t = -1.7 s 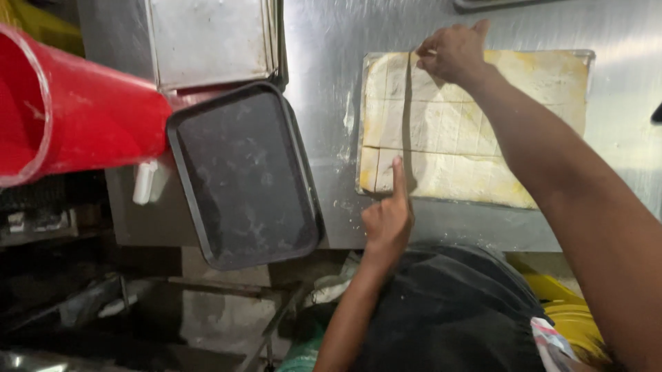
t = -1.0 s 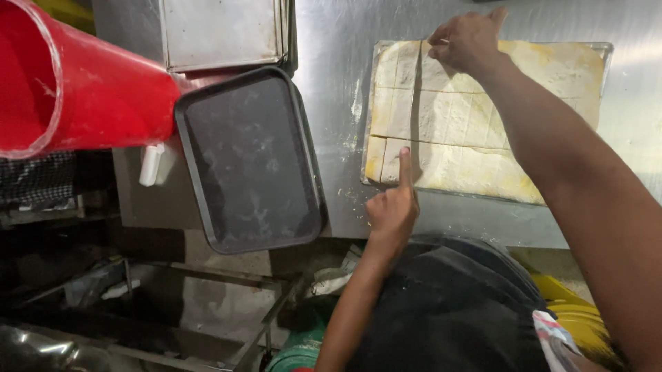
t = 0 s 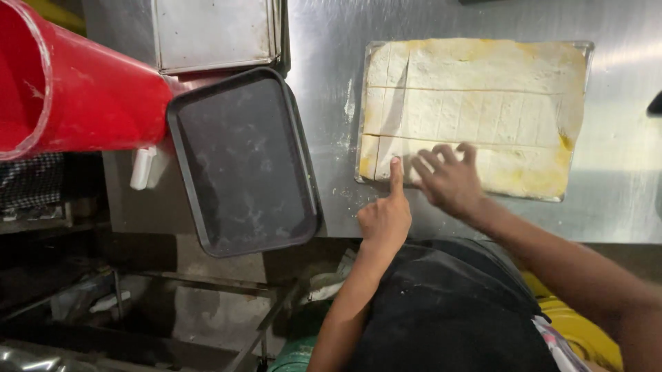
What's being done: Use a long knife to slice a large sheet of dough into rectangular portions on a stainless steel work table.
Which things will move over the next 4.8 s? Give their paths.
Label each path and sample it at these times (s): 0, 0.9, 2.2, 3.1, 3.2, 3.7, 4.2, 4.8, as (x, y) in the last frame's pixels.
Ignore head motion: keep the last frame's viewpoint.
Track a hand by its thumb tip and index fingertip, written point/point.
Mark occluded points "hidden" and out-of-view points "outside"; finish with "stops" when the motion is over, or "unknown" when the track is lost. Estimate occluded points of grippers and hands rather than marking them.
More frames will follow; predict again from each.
long knife with wooden handle: (399, 139) (394, 161) (389, 186) (385, 212) (385, 203) (378, 241) (370, 242) (380, 233)
left hand: (401, 201)/(390, 160) (395, 225)/(384, 187) (383, 249)/(378, 210) (381, 276)/(376, 239) (382, 265)/(376, 230) (362, 297)/(366, 267) (359, 306)/(360, 270) (370, 311)/(353, 275)
right hand: (416, 182)/(414, 157) (413, 184)/(409, 164) (404, 183)/(400, 157) (402, 187)/(397, 169) (402, 183)/(397, 171) (403, 183)/(395, 171) (406, 177)/(399, 168) (433, 157)/(435, 138)

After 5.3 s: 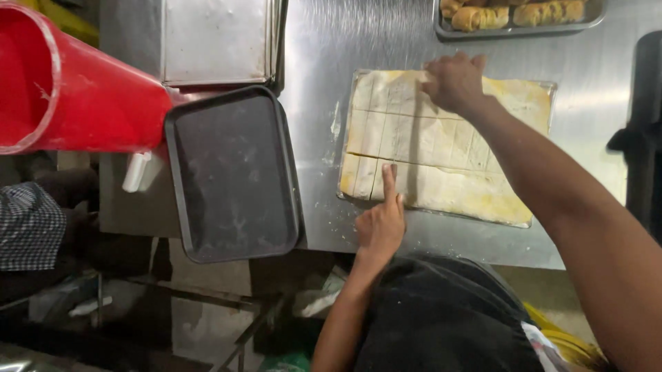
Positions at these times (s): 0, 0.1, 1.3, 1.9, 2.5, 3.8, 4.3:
long knife with wooden handle: (393, 148) (396, 146) (398, 140) (399, 151) (400, 161) (396, 168) (395, 176)
left hand: (402, 199)/(381, 166) (397, 199)/(387, 168) (397, 196)/(388, 157) (397, 209)/(388, 169) (396, 223)/(391, 178) (397, 223)/(388, 185) (398, 231)/(388, 194)
right hand: (420, 87)/(426, 73) (419, 86)/(426, 75) (415, 85)/(418, 74) (416, 87)/(422, 70) (417, 85)/(423, 69) (420, 93)/(428, 76) (407, 198)/(403, 179)

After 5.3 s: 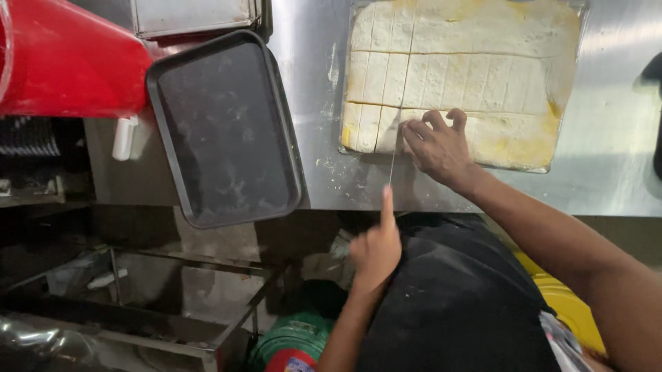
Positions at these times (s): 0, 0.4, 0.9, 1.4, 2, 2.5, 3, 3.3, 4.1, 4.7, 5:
long knife with wooden handle: (393, 165) (391, 182) (380, 205) (370, 235) (421, 80) (424, 80) (425, 81) (424, 79) (426, 61) (426, 89) (423, 101)
left hand: (392, 226)/(384, 189) (386, 245)/(382, 210) (376, 259)/(371, 232) (353, 301)/(357, 268) (427, 142)/(410, 102) (421, 146)/(416, 98) (421, 148)/(414, 100) (423, 140)/(417, 97) (422, 129)/(417, 77) (425, 152)/(414, 111) (421, 168)/(414, 122)
right hand: (410, 151)/(405, 130) (409, 150)/(407, 131) (403, 152)/(398, 134) (403, 151)/(400, 131) (451, 9)/outside (441, 9)/outside (441, 10)/(440, 0) (442, 11)/(441, 3) (439, 11)/(447, 2) (439, 15)/outside (437, 17)/(449, 2)

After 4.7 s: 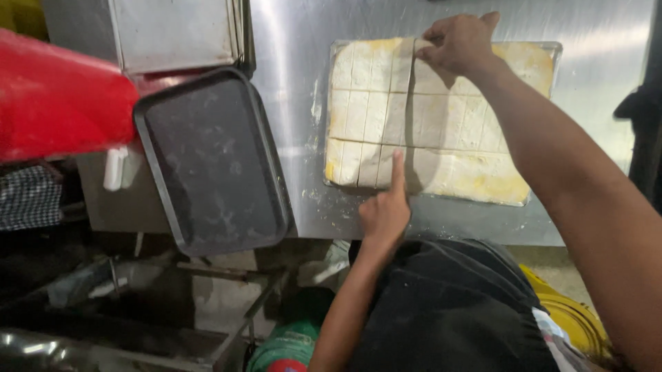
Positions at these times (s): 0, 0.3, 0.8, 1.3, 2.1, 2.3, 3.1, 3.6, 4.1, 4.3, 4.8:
long knife with wooden handle: (402, 131) (398, 145) (397, 143) (397, 148) (389, 195) (391, 186) (384, 223) (379, 252) (374, 261) (373, 259) (390, 187)
left hand: (401, 191)/(390, 152) (396, 209)/(389, 167) (392, 209)/(385, 164) (399, 205)/(390, 169) (387, 257)/(379, 218) (391, 246)/(381, 207) (374, 283)/(372, 251) (367, 319)/(370, 286) (363, 331)/(361, 297) (362, 329)/(360, 293) (402, 239)/(377, 206)
right hand: (418, 54)/(428, 39) (416, 56)/(429, 40) (414, 55)/(427, 39) (434, 77)/(439, 54) (409, 196)/(405, 176) (409, 198)/(405, 178) (407, 195)/(402, 177) (408, 198)/(404, 179) (408, 200)/(404, 178) (409, 199)/(405, 178) (450, 98)/(458, 80)

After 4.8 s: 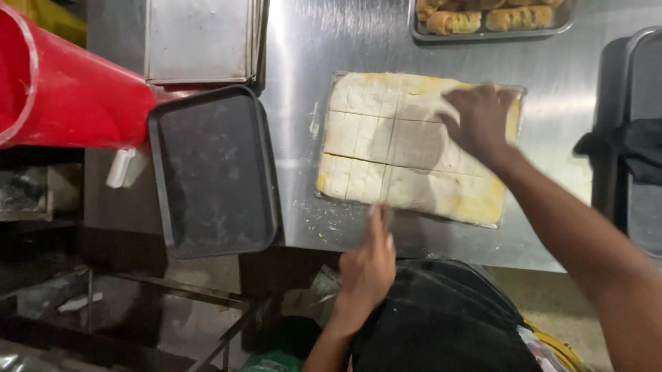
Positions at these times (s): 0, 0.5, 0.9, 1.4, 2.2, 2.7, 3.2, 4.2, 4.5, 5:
long knife with wooden handle: (382, 188) (405, 141) (405, 140) (407, 130) (407, 132) (400, 162) (403, 153) (395, 172) (391, 192) (388, 205)
left hand: (391, 239)/(369, 205) (402, 196)/(396, 157) (397, 196)/(396, 157) (405, 194)/(395, 151) (404, 192)/(396, 147) (401, 217)/(391, 177) (396, 214)/(391, 173) (393, 229)/(386, 191) (389, 251)/(382, 212) (382, 261)/(378, 225)
right hand: (439, 117)/(446, 102) (423, 88)/(428, 80) (424, 86)/(425, 77) (423, 87)/(428, 78) (419, 91)/(427, 79) (419, 90)/(426, 79) (420, 87)/(427, 75) (410, 204)/(406, 192) stops

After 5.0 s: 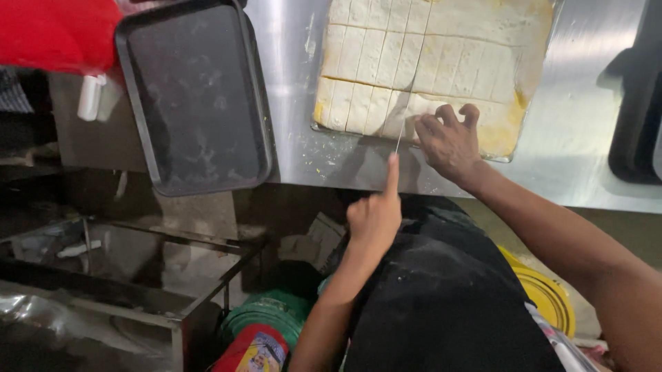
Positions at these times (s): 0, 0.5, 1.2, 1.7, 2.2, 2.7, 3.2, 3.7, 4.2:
long knife with wooden handle: (400, 135) (400, 149) (389, 174) (379, 200) (392, 155) (432, 66) (430, 68) (428, 74) (435, 50)
left hand: (390, 198)/(388, 156) (387, 212)/(387, 172) (375, 234)/(375, 202) (352, 270)/(362, 234) (382, 216)/(378, 183) (428, 130)/(422, 86) (420, 133)/(419, 87) (416, 141)/(417, 94) (427, 117)/(423, 66)
right hand: (419, 140)/(420, 125) (421, 139)/(414, 122) (422, 139)/(414, 121) (423, 136)/(415, 118) (435, 110)/(435, 88) (454, 1)/outside (451, 3)/outside (449, 6)/outside (450, 3)/outside

